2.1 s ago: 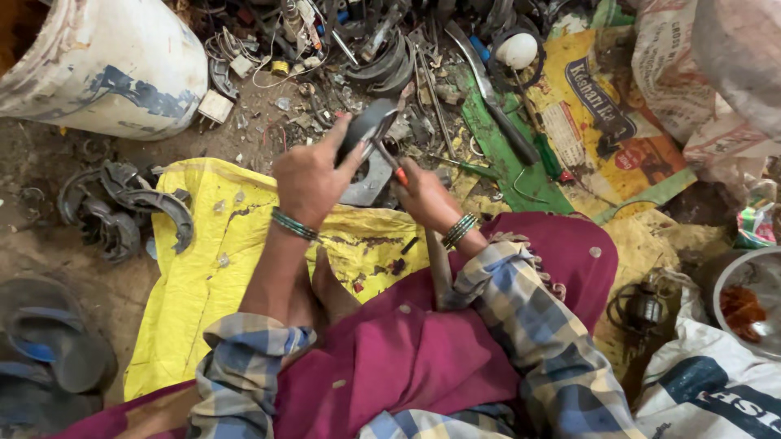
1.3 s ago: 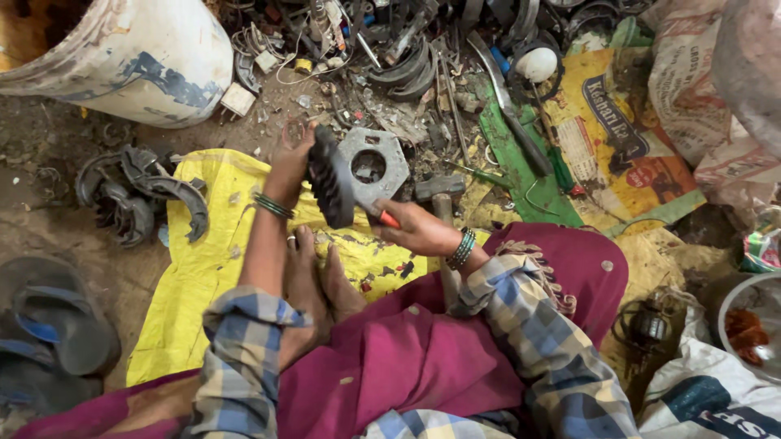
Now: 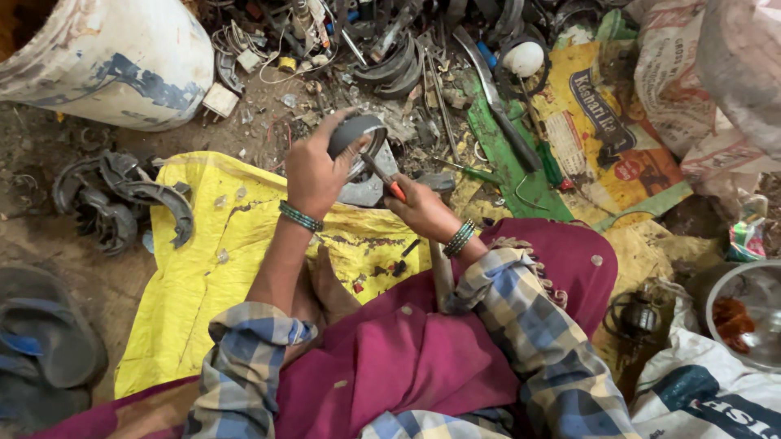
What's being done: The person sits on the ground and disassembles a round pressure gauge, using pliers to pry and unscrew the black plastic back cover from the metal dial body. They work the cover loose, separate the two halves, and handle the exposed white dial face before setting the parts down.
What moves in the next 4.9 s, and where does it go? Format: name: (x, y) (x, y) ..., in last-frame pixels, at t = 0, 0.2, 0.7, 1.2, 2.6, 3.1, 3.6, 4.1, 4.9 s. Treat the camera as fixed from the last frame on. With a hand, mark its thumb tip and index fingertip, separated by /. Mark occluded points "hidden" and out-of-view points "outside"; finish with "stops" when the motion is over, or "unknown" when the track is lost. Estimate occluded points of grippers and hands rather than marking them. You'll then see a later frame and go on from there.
round black gauge with white face: (358, 141) (351, 145) (348, 148) (310, 138) (363, 147) (364, 144) (365, 147) (367, 149) (350, 160)
red-handled pliers: (392, 185) (391, 186) (392, 181) (395, 178) (389, 194) (389, 195) (389, 195) (393, 193) (370, 204)
left hand: (369, 137)/(349, 109) (355, 123)/(337, 111) (348, 116)/(337, 111) (286, 107)/(291, 123) (372, 152)/(357, 121) (372, 151)/(358, 119) (373, 154)/(359, 120) (375, 158)/(363, 125) (368, 151)/(346, 128)
right hand: (387, 201)/(393, 193) (387, 201)/(395, 193) (394, 192)/(401, 182) (387, 193)/(393, 184) (381, 199)/(387, 207) (384, 197)/(383, 204) (382, 200)/(385, 207) (379, 197)/(390, 214) (369, 212)/(377, 208)

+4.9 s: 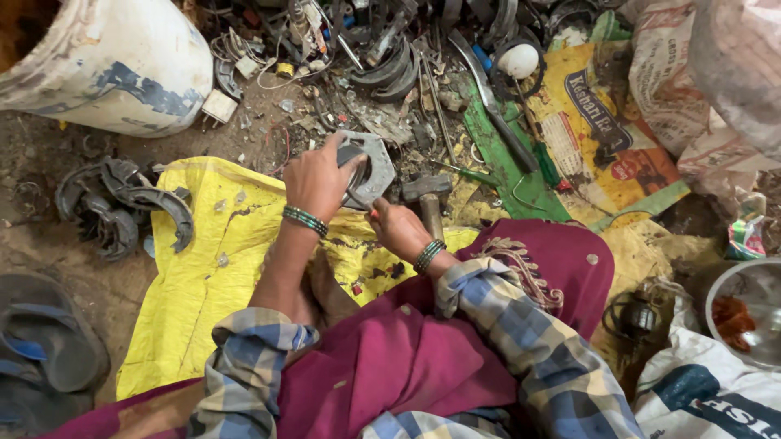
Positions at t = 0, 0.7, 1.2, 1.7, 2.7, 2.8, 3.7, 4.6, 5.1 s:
round black gauge with white face: (349, 168) (328, 196) (374, 143) (385, 142) (322, 178) (337, 164) (378, 149) (316, 186) (328, 163)
red-handled pliers: (371, 210) (357, 234) (409, 168) (410, 167) (364, 214) (379, 198) (401, 174) (368, 210) (371, 205)
left hand: (366, 159)/(344, 137) (341, 132)/(363, 174) (350, 132)/(363, 139) (387, 171)/(350, 169) (314, 129)/(329, 139) (314, 127)/(332, 146) (394, 173)/(349, 176) (316, 114)/(341, 146) (291, 193)/(314, 105)
right hand: (370, 218)/(378, 213) (349, 243)/(357, 234) (399, 175)/(412, 174) (401, 172)/(410, 166) (361, 222)/(368, 213) (372, 205)/(381, 197) (395, 181)/(403, 171) (368, 219)/(376, 210) (359, 216)/(373, 217)

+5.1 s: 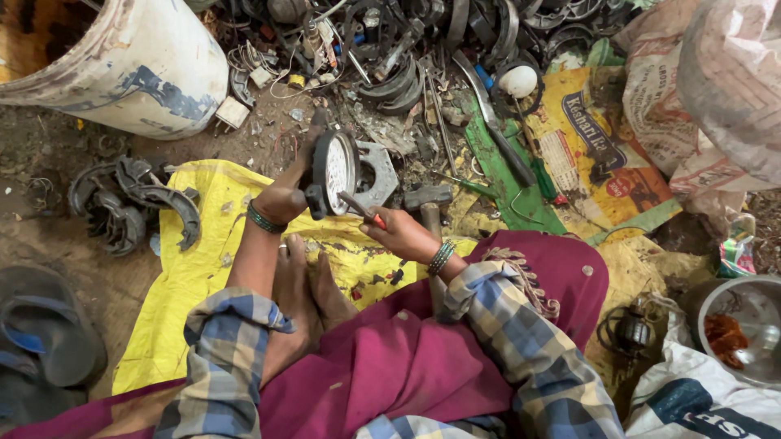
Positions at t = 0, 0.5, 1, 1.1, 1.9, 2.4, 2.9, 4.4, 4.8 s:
round black gauge with white face: (334, 173) (343, 174) (341, 183) (338, 179) (354, 195) (348, 182) (346, 181) (354, 190) (355, 190)
red-handled pliers: (373, 217) (370, 219) (369, 211) (370, 216) (371, 237) (364, 224) (373, 226) stops
left hand: (297, 200)/(324, 118) (328, 169)/(349, 137) (335, 160)/(354, 163) (330, 166)/(350, 155) (340, 199)/(372, 160) (342, 162)/(361, 158) (327, 175)/(358, 145) (347, 193)/(373, 157) (349, 196)/(372, 160)
right hand: (362, 227)/(374, 228) (364, 226)/(377, 222) (376, 220)/(379, 208) (373, 227)/(376, 212) (361, 246)/(372, 256) (366, 231)/(375, 226) (364, 238)/(375, 244) stops

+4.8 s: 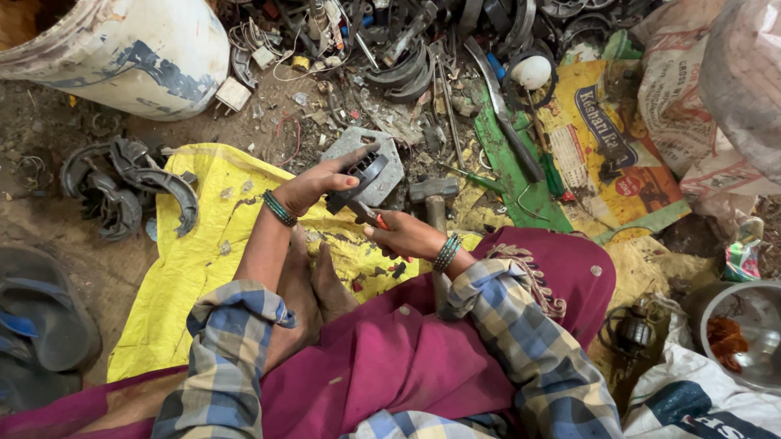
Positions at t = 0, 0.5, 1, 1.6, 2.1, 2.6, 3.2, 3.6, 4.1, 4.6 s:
round black gauge with white face: (358, 178) (355, 177) (362, 162) (364, 171) (361, 144) (379, 152) (331, 221) (320, 215) (361, 164) (401, 145)
red-handled pliers: (375, 221) (367, 215) (385, 201) (385, 194) (405, 177) (391, 202) (356, 231) (357, 241) (403, 192) (431, 169)
left hand: (351, 184)/(376, 147) (352, 169)/(377, 150) (332, 158)/(365, 133) (348, 165)/(362, 160) (345, 176)/(349, 118) (379, 163)/(378, 130) (387, 185)/(365, 169) (343, 158)/(354, 190) (345, 128)/(362, 138) (397, 179)/(389, 123)
right hand: (365, 230)/(374, 237) (358, 224)/(374, 224) (369, 210)/(379, 214) (374, 205)/(380, 204) (389, 187)/(401, 195) (377, 205)/(390, 219) (358, 233)/(360, 225) (352, 251)/(358, 235) (393, 199)/(401, 194) (421, 174)/(428, 163)

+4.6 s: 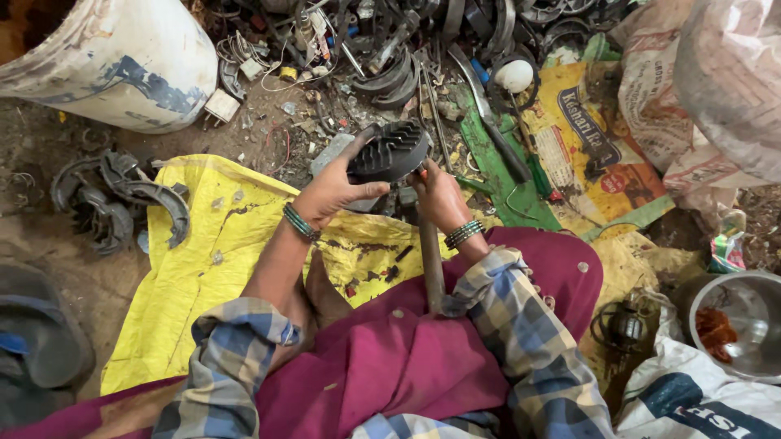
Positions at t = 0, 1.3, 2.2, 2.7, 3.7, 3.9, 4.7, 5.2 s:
round black gauge with white face: (389, 151) (312, 205) (353, 173) (364, 173) stops
red-handled pliers: (421, 173) (355, 234) (381, 190) (387, 194) (378, 211) (377, 211) (379, 214) (374, 217)
left hand: (387, 185)/(377, 130) (324, 137)/(326, 149) (362, 154)/(363, 146) (342, 142)/(373, 148) (350, 162)/(365, 164) (352, 163)/(368, 168) (356, 172)/(372, 165) (354, 190)/(372, 149)
right hand: (411, 178)/(417, 168) (359, 242)/(364, 232) (393, 198)/(396, 188) (386, 199)/(388, 181) (367, 218)/(374, 231) (368, 217)/(376, 231) (369, 220)/(374, 228) (360, 224)/(367, 231)

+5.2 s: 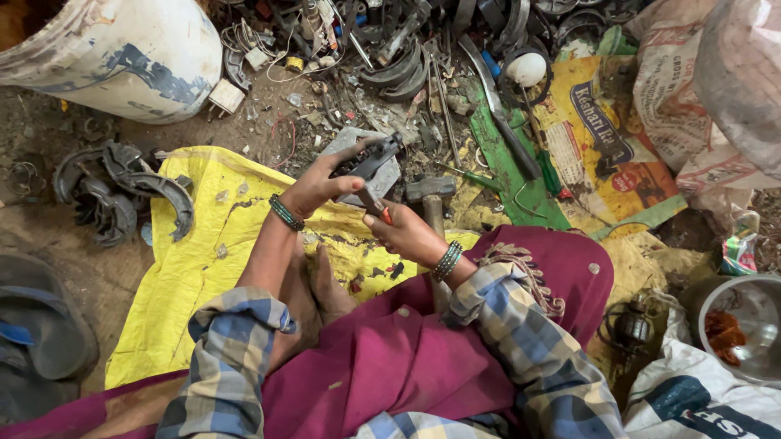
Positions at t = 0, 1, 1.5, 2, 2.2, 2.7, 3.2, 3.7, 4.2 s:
round black gauge with white face: (367, 161) (359, 182) (369, 176) (352, 159) (344, 149) (365, 159) stops
red-handled pliers: (378, 211) (378, 224) (379, 217) (415, 184) (434, 173) (380, 219) (380, 219) (378, 224) (383, 225)
left hand: (359, 184)/(378, 142) (352, 218)/(375, 156) (341, 162)/(370, 158) (301, 141)/(351, 131) (298, 141)/(350, 126) (348, 174)/(359, 137) (351, 184)/(363, 142) (347, 190)/(362, 144) (346, 198)/(361, 137)
right hand: (365, 219)/(372, 225) (364, 231)/(385, 239) (367, 221)/(366, 234) (404, 194)/(414, 204) (422, 180)/(439, 185) (375, 217)/(378, 236) (378, 215)/(364, 224) (369, 225)/(363, 238) (373, 227)/(373, 245)

